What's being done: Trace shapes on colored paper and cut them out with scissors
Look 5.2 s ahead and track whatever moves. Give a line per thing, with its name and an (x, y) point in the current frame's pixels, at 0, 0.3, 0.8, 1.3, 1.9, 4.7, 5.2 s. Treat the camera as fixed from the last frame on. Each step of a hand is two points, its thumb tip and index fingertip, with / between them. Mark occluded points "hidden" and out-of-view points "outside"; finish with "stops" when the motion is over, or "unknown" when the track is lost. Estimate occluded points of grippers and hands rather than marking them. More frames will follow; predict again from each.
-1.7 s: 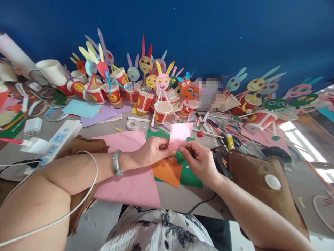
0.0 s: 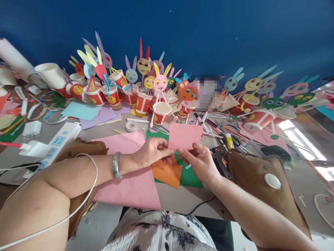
small pink paper sheet: (185, 136) (188, 137) (188, 134) (191, 139) (191, 136) (180, 126) (191, 143)
black-handled scissors: hidden hidden hidden hidden hidden (266, 123) (211, 137)
left hand: (181, 150)/(170, 152) (180, 146)/(172, 151) (177, 140)/(173, 148) (176, 148)/(171, 154) (178, 145)/(171, 150) (176, 138)/(173, 139) (185, 156)/(179, 154)
right hand: (177, 149)/(191, 155) (178, 148)/(190, 156) (180, 145)/(190, 152) (173, 151)/(180, 159) (178, 147)/(185, 155) (272, 128)/(272, 119) (207, 138)/(209, 135)

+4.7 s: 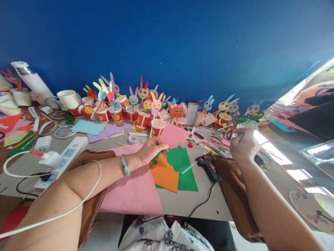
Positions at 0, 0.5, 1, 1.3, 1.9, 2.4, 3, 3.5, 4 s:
small pink paper sheet: (174, 136) (183, 148) (174, 139) (177, 140) (164, 125) (167, 129) stops
black-handled scissors: (234, 134) (196, 144) (184, 153) (183, 151) (179, 151) (174, 154) stops
left hand: (171, 145)/(169, 147) (179, 157)/(175, 157) (172, 146)/(170, 148) (175, 149)/(172, 151) (169, 134)/(165, 138) (170, 140)/(168, 142) (171, 141)/(168, 144) stops
right hand: (239, 138)/(238, 131) (194, 144)/(195, 142) (176, 149)/(178, 150) (175, 151)/(176, 152) (174, 160)/(174, 157) (172, 164)/(173, 164) (172, 164)/(172, 166) stops

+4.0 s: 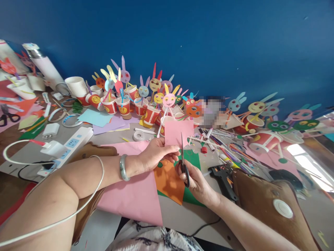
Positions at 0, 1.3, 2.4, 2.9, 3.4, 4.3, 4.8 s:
small pink paper sheet: (179, 133) (182, 133) (183, 135) (187, 135) (189, 138) (192, 141) (192, 142)
right hand: (181, 173)/(183, 175) (181, 171)/(182, 175) (182, 172)/(181, 175) (182, 171)/(181, 177) (184, 172)/(183, 177) (193, 176)/(188, 179) (195, 176)/(190, 179)

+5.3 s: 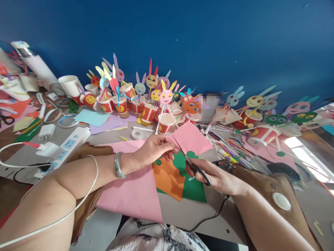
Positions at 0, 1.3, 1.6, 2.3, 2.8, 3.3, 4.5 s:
small pink paper sheet: (190, 138) (190, 139) (191, 138) (182, 135) (182, 134) (178, 129) (185, 136)
left hand: (178, 144)/(177, 149) (178, 145)/(176, 149) (179, 145)/(177, 149) (179, 150)/(178, 151) (178, 147)/(179, 150) (173, 141)/(171, 141) (174, 141)/(171, 145)
right hand: (195, 173)/(193, 176) (197, 174)/(194, 179) (198, 176)/(191, 178) (193, 176)/(186, 174) (192, 175)/(185, 174) (194, 178)/(194, 177) unknown

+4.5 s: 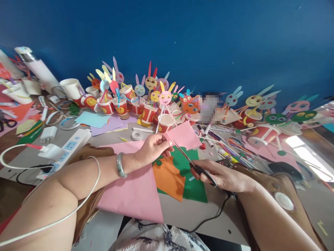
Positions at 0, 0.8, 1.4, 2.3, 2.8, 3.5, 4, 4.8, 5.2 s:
small pink paper sheet: (184, 136) (189, 143) (187, 143) (186, 145) (185, 144) (182, 144) (184, 145) (208, 135) (226, 134)
black-handled scissors: hidden (185, 162) (184, 162) (183, 162) (182, 162) (182, 160) (187, 165) (228, 141) (211, 144)
narrow pink paper strip: hidden hidden hidden hidden hidden (169, 142) (166, 140) (172, 147) (176, 153)
left hand: (173, 141)/(171, 146) (176, 147)/(175, 150) (175, 147)/(174, 150) (172, 146)/(174, 151) (173, 146)/(174, 152) (175, 145)/(174, 151) (173, 140)/(170, 145) (177, 145)/(173, 151) (182, 157)/(176, 160)

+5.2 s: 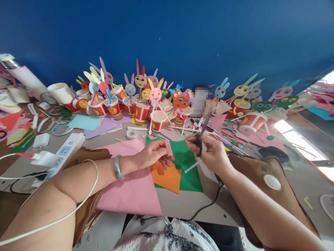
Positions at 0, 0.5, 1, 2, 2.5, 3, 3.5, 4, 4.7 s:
black-handled scissors: (201, 135) (185, 149) (190, 144) (188, 145) (186, 146) (184, 148) (187, 148) (186, 147) (193, 142)
narrow pink paper strip: (169, 148) (172, 160) (174, 150) (173, 150) (172, 152) (169, 152) (173, 153) (174, 158) (173, 153)
left hand: (174, 150)/(169, 154) (181, 166)/(171, 162) (176, 146)/(167, 150) (173, 142)/(169, 153) (178, 149)/(174, 155) (180, 155)/(172, 157) (176, 146)/(169, 155) (180, 156)/(169, 159) (174, 146)/(166, 152)
right hand: (188, 143)/(189, 141) (173, 159)/(178, 158) (176, 154)/(181, 155) (175, 155)/(179, 158) (173, 156)/(177, 160) (172, 159)/(176, 161) (174, 157)/(178, 159) (172, 158)/(176, 162) (178, 151)/(179, 157)

